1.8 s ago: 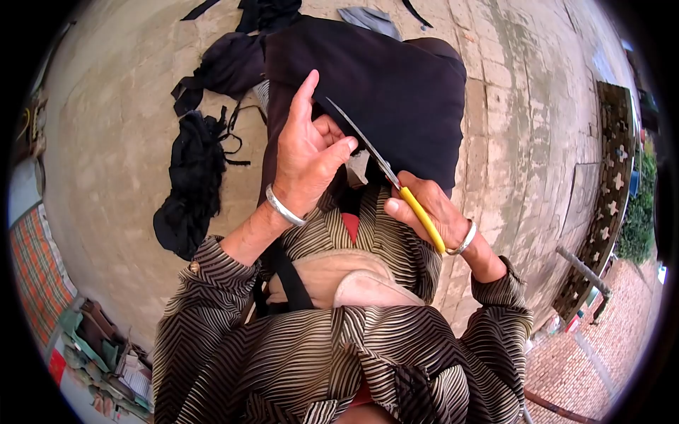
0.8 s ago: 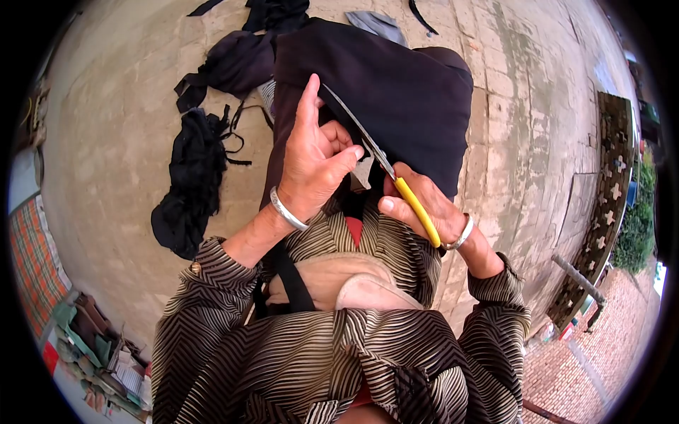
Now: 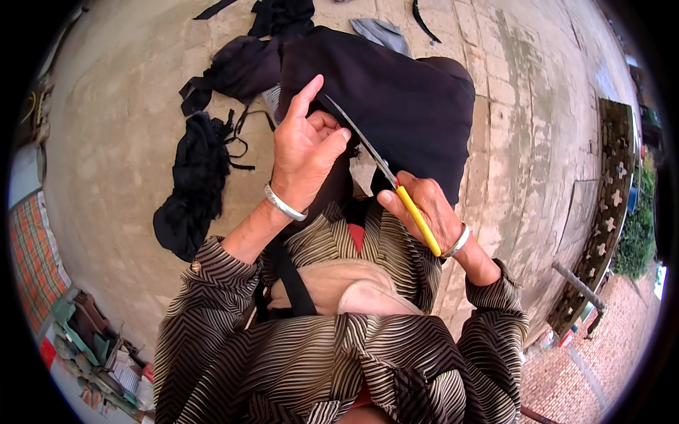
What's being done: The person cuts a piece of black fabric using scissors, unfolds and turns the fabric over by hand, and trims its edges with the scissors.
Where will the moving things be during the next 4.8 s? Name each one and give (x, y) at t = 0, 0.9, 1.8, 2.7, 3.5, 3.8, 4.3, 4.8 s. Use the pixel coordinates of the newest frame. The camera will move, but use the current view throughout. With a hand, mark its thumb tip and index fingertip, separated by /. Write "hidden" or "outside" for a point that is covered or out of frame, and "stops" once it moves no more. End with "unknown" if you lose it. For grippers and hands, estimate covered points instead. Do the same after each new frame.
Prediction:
scissors with yellow and red handles: (387, 173) (379, 165) (373, 158) (366, 152) (359, 144) (359, 143) (357, 147) (349, 136)
large piece of black fabric: (388, 104) (382, 101) (377, 99) (377, 95) (375, 93) (374, 94) (374, 93) (369, 88)
left hand: (349, 130)/(327, 80) (347, 138)/(311, 74) (340, 133)/(303, 70) (328, 123)/(294, 65) (321, 125)/(275, 60) (323, 124)/(286, 63) (310, 107)/(279, 54) (309, 106)/(267, 50)
right hand: (377, 196)/(408, 204) (368, 187)/(398, 197) (363, 177)/(394, 191) (353, 176)/(378, 179) (347, 167)/(379, 175) (347, 162)/(382, 178) (345, 186)/(377, 169) (335, 162)/(367, 163)

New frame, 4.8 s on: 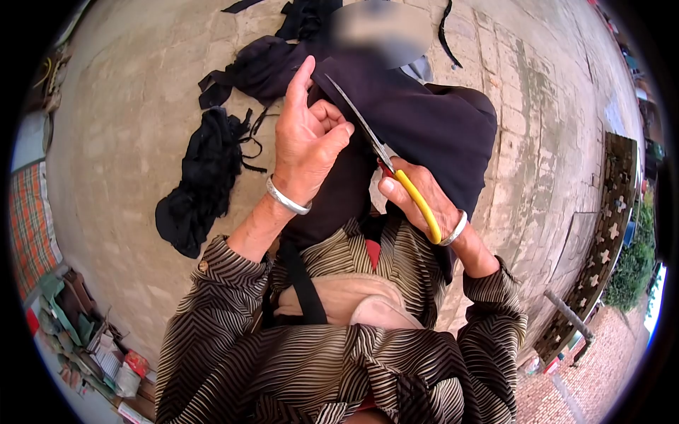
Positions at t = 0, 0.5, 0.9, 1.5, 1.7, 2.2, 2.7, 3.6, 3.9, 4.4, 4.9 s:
scissors with yellow and red handles: (386, 160) (382, 159) (381, 157) (380, 157) (379, 159) (374, 153) (370, 151) (368, 146) (366, 141) (358, 137) (357, 138)
left hand: (354, 127)/(317, 61) (352, 133)/(318, 64) (351, 131)/(312, 61) (344, 117)/(318, 58) (340, 117)/(316, 60) (341, 120)/(310, 54) (337, 119)/(289, 46) (336, 126)/(289, 53) (335, 126)/(281, 54) (335, 126)/(283, 54) (328, 134)/(286, 56)
right hand: (373, 185)/(397, 187) (368, 192)/(390, 186) (369, 177)/(392, 190) (366, 178)/(398, 189) (363, 186)/(397, 188) (359, 178)/(383, 182) (357, 180)/(380, 182) (358, 170)/(376, 183) (352, 157)/(377, 176) (341, 171)/(371, 174) (343, 159)/(376, 169)

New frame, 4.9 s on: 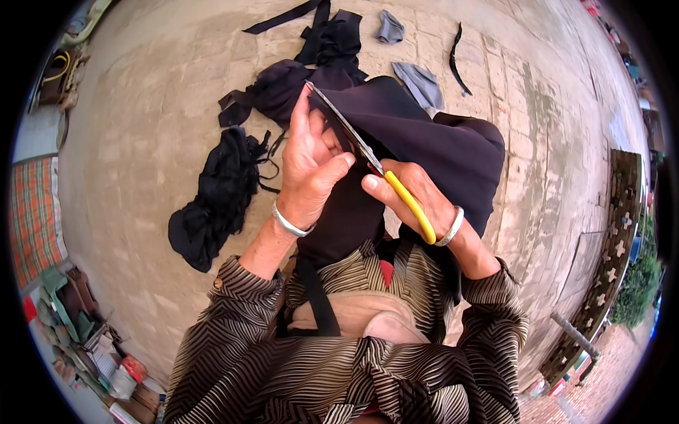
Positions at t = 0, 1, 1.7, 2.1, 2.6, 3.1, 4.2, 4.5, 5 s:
scissors with yellow and red handles: (376, 163) (369, 156) (358, 154) (346, 152) (452, 215) (509, 249) (490, 230) (558, 220) (626, 208)
large piece of black fabric: (419, 138) (419, 136) (418, 136) (415, 134) (423, 147) (423, 147) (408, 140) (412, 139) (439, 90)
narrow black fabric strip: (343, 140) (339, 147) (331, 166) (336, 157) (310, 201) (276, 189) (385, 218) stops
left hand: (351, 158)/(314, 84) (346, 163)/(327, 89) (330, 169)/(338, 109) (354, 165)/(343, 105) (269, 193)/(277, 134) (167, 179)/(161, 160) (349, 139)/(373, 130) (362, 78)/(375, 82) outside
right hand: (363, 181)/(392, 192) (353, 188)/(385, 183) (345, 183)/(379, 183) (329, 172)/(371, 180) (433, 235)/(453, 229) (494, 255)/(494, 257) (478, 236)/(496, 228) (537, 224)/(545, 218) (606, 205)/(609, 203)

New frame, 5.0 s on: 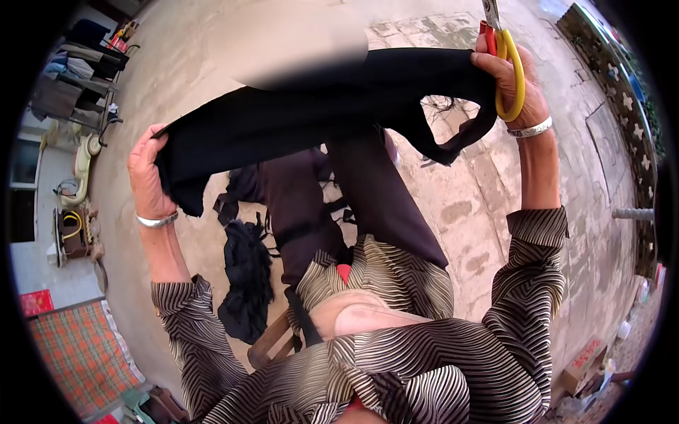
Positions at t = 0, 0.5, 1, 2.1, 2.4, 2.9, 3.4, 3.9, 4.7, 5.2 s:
scissors with yellow and red handles: (496, 32) (497, 22) (460, 149) (449, 137) (470, 130) (492, 122) (478, 123) (488, 125) (471, 179) (436, 149)
large piece of black fabric: (324, 108) (316, 133) (321, 182) (342, 189) (345, 187) (335, 187) (335, 189) (332, 189) (325, 204) (328, 204)
left hand: (159, 137)/(167, 126) (134, 137)/(141, 125) (162, 218)/(166, 205) (247, 184)/(245, 172) (243, 188)/(242, 178) (191, 173)/(189, 158) (211, 189)/(214, 171) (228, 175)/(227, 156) (297, 166)/(305, 161) (348, 180)/(344, 168)
right hand: (472, 56)/(475, 52) (473, 48)/(477, 39) (438, 174)/(444, 166) (431, 160)/(438, 146) (450, 151)/(459, 145) (465, 136)/(476, 130) (455, 133)/(464, 134) (462, 133)/(472, 130) (454, 192)/(461, 192) (425, 169)/(428, 168)

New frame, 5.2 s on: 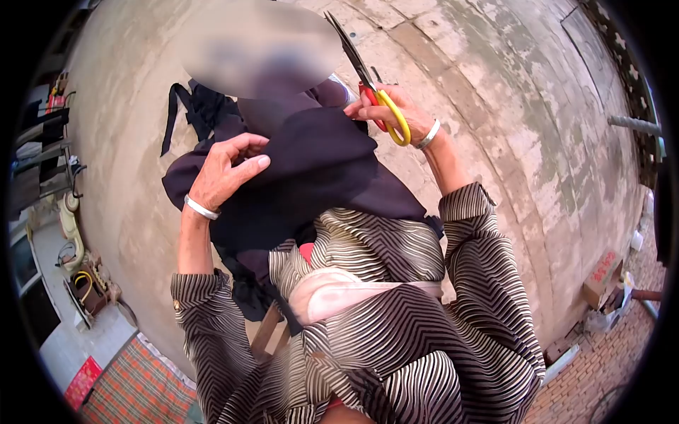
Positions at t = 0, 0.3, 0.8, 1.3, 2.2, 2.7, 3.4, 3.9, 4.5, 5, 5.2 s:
scissors with yellow and red handles: (370, 85) (355, 74) (342, 28) (355, 62) (341, 55) (341, 91) (355, 89) (362, 112) (414, 206) (381, 192) (376, 190)
large piece of black fabric: (286, 172) (295, 169) (299, 149) (286, 151) (250, 157) (245, 165) stops
left hand: (266, 162)/(265, 145) (292, 141)/(289, 117) (275, 83)/(280, 72) (228, 90)/(235, 81) (233, 113)/(227, 90) (324, 177)/(340, 172) (282, 160)/(322, 145) (304, 135)/(306, 126) (318, 135)/(321, 141) (323, 142)/(327, 147) (326, 142)/(329, 149)
right hand: (361, 114)/(366, 110) (343, 105)/(349, 94) (321, 69)/(341, 62) (355, 96)/(355, 88) (337, 82)/(339, 75) (328, 115)/(336, 105) (329, 131)/(343, 118) (339, 146)/(350, 143) (398, 238)/(416, 229) (371, 228)/(395, 224) (368, 226)/(389, 222)

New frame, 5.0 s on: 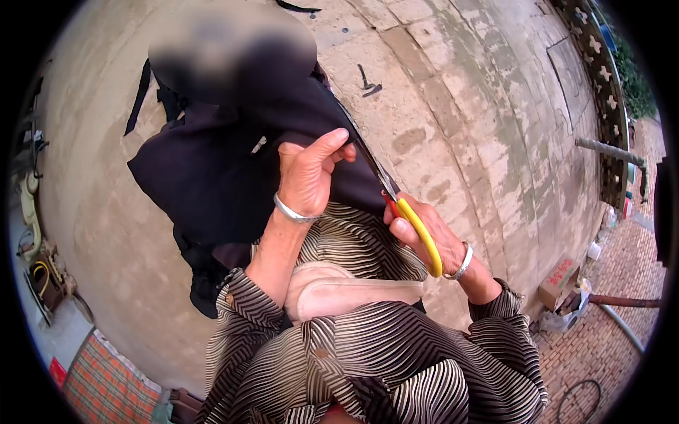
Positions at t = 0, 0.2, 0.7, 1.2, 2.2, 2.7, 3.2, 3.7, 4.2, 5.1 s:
scissors with yellow and red handles: (389, 190) (386, 187) (382, 185) (383, 187) (380, 183) (378, 177) (380, 179) (378, 173) stops
large piece of black fabric: (244, 148) (243, 149) (242, 147) (242, 148) (241, 147) (238, 149) (239, 146) (238, 140) (238, 136) (237, 132)
right hand: (384, 224)/(397, 222) (381, 222)/(393, 219) (377, 214)/(397, 216) (378, 212)/(395, 221) (369, 197)/(393, 216) (369, 205)/(385, 211) (369, 192)/(393, 212) (370, 202)/(387, 214) (366, 193)/(394, 201) (357, 195)/(388, 194)

